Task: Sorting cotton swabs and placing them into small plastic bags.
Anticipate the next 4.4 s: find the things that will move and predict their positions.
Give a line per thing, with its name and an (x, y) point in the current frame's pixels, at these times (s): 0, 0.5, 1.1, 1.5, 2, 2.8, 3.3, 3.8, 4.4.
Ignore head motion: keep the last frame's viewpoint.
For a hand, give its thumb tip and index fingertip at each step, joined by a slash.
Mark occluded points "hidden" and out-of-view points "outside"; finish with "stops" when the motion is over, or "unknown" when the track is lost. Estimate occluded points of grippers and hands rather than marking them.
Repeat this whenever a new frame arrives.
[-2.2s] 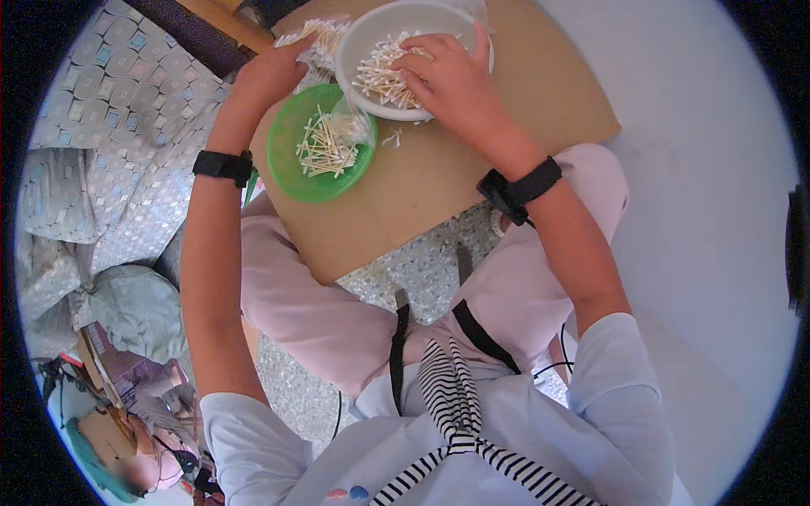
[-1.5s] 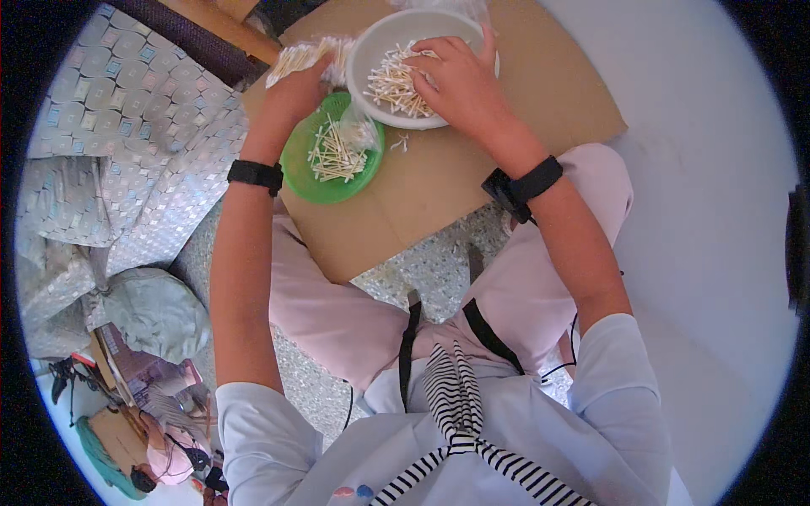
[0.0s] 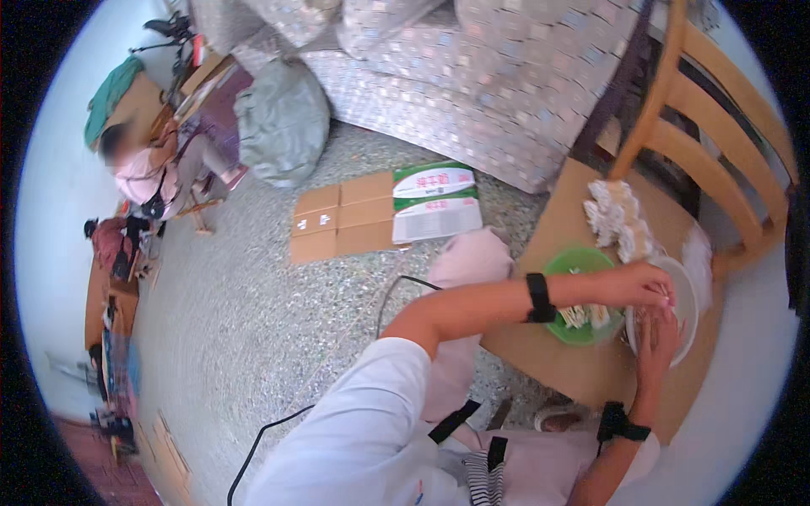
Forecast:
small clear plastic bag of cotton swabs: (600, 316) (600, 316) (600, 316) (600, 316) (600, 316) (612, 301) (622, 305) (622, 308) (631, 298)
left hand: (661, 311)/(663, 313) (671, 304)/(666, 294) (655, 329)/(653, 317) (659, 306)/(655, 297) (640, 310)/(662, 290) (625, 295)/(623, 286) (634, 296)/(626, 290) (633, 302)/(626, 297) (643, 288)/(638, 282)
right hand: (647, 325)/(656, 307) (671, 324)/(665, 320) (669, 324)/(670, 319) (641, 320)/(644, 318) (677, 319)/(679, 311) (664, 319)/(675, 318) (672, 322)/(679, 322) (676, 319)/(679, 318) (639, 315)/(648, 299)

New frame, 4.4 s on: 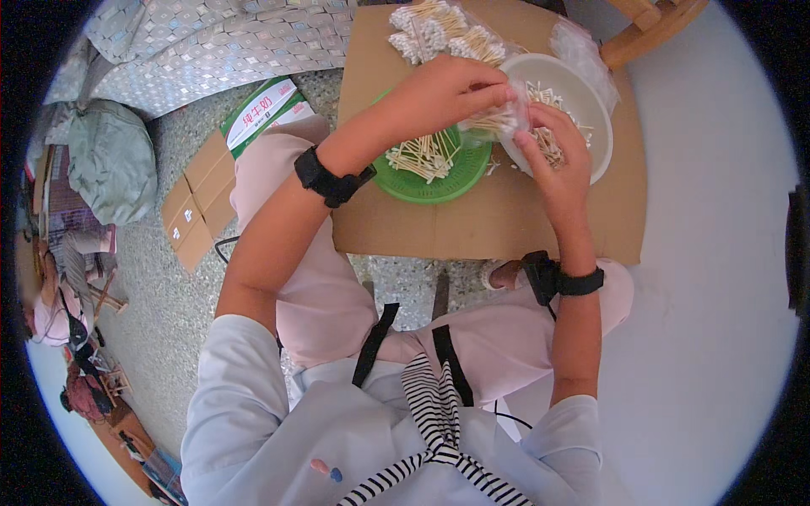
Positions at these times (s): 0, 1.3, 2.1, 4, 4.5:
small clear plastic bag of cotton swabs: (495, 119) (515, 104) (421, 272) (466, 254) (421, 236)
left hand: (509, 102)/(502, 98) (537, 112)/(537, 96) (410, 245)/(433, 226) (451, 247)/(469, 229) (399, 206)/(418, 192)
right hand: (522, 136)/(525, 113) (557, 129)/(562, 125) (515, 249)/(467, 186) (486, 269)/(451, 225) (468, 272)/(469, 250)

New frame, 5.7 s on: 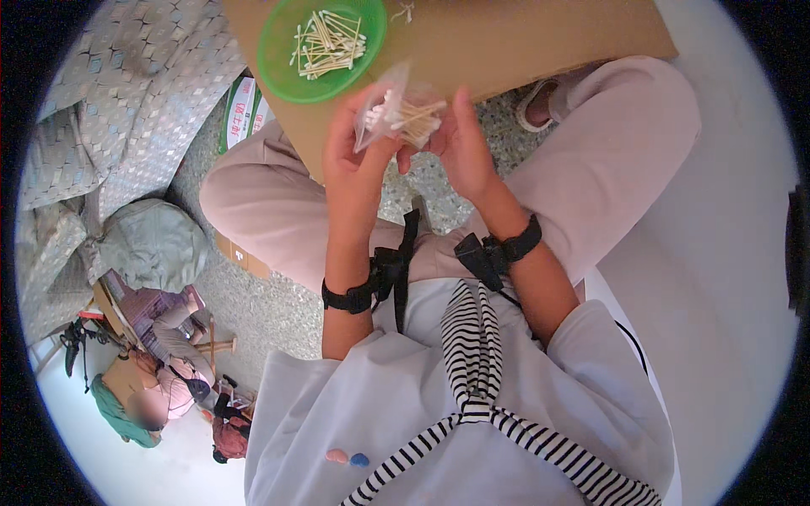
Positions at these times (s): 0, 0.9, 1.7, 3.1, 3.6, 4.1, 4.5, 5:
small clear plastic bag of cotton swabs: (399, 118) (361, 118) (420, 98) outside outside outside (360, 11) (360, 11)
left hand: (390, 120)/(378, 84) (380, 95)/(373, 77) (432, 87)/(430, 62) outside (402, 21)/outside (420, 57)/outside outside outside
right hand: (453, 88)/(393, 104) (488, 97)/(462, 79) (479, 111)/(448, 95) outside outside outside outside outside

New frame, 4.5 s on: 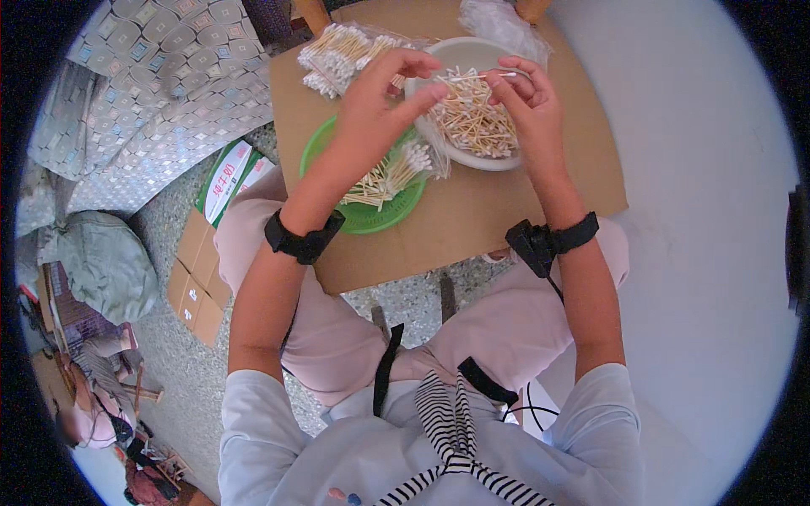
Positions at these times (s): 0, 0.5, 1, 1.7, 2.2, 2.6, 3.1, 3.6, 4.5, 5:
small clear plastic bag of cotton swabs: (414, 162) (414, 162) (414, 162) (414, 162) (414, 162) (435, 197) (409, 142) (417, 139) (420, 151) (412, 136)
green plastic basket: (362, 173) (362, 173) (362, 173) (362, 173) (362, 173) (362, 173) (362, 173) (362, 173) (378, 179) (371, 158)
wooden cotton swab: (494, 75) (466, 105) (440, 94) (466, 78) (486, 64) (484, 66) (481, 88) (458, 99) hidden hidden
left hand: (452, 114)/(442, 70) (460, 125)/(453, 115) (425, 88)/(421, 77) (440, 87)/(436, 76) (420, 145)/(428, 98) (436, 227)/(459, 179) (412, 140)/(425, 96) (422, 141)/(432, 97) (374, 135)/(379, 102) (375, 104)/(377, 79)
right hand: (488, 82)/(497, 62) (464, 106)/(459, 91) (451, 112)/(452, 104) (484, 86)/(480, 74) (499, 74)/(497, 66) (495, 73)/(495, 66) (475, 94)/(481, 74) (463, 103)/(474, 84) (447, 125)/(439, 110) (441, 126)/(438, 115)

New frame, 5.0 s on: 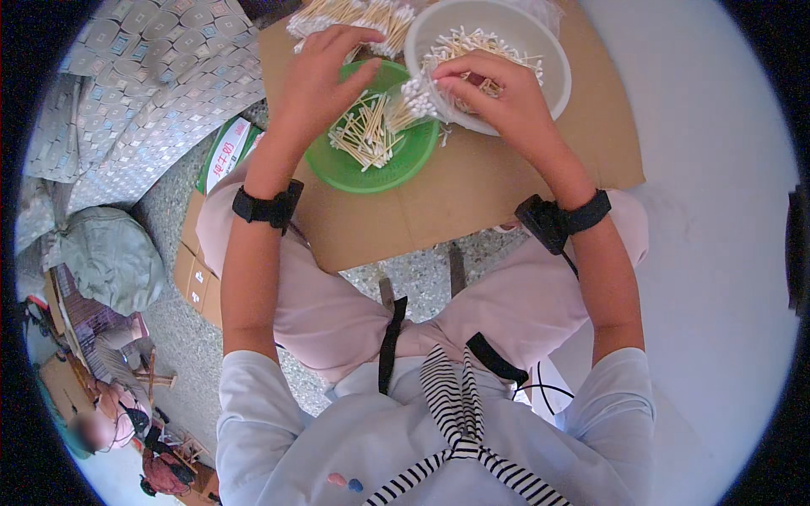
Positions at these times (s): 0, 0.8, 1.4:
left hand: (374, 69)/(374, 43) (414, 91)/(425, 45) (413, 90)/(413, 28)
right hand: (446, 90)/(443, 79) (487, 49)/(482, 8) (479, 91)/(481, 47)

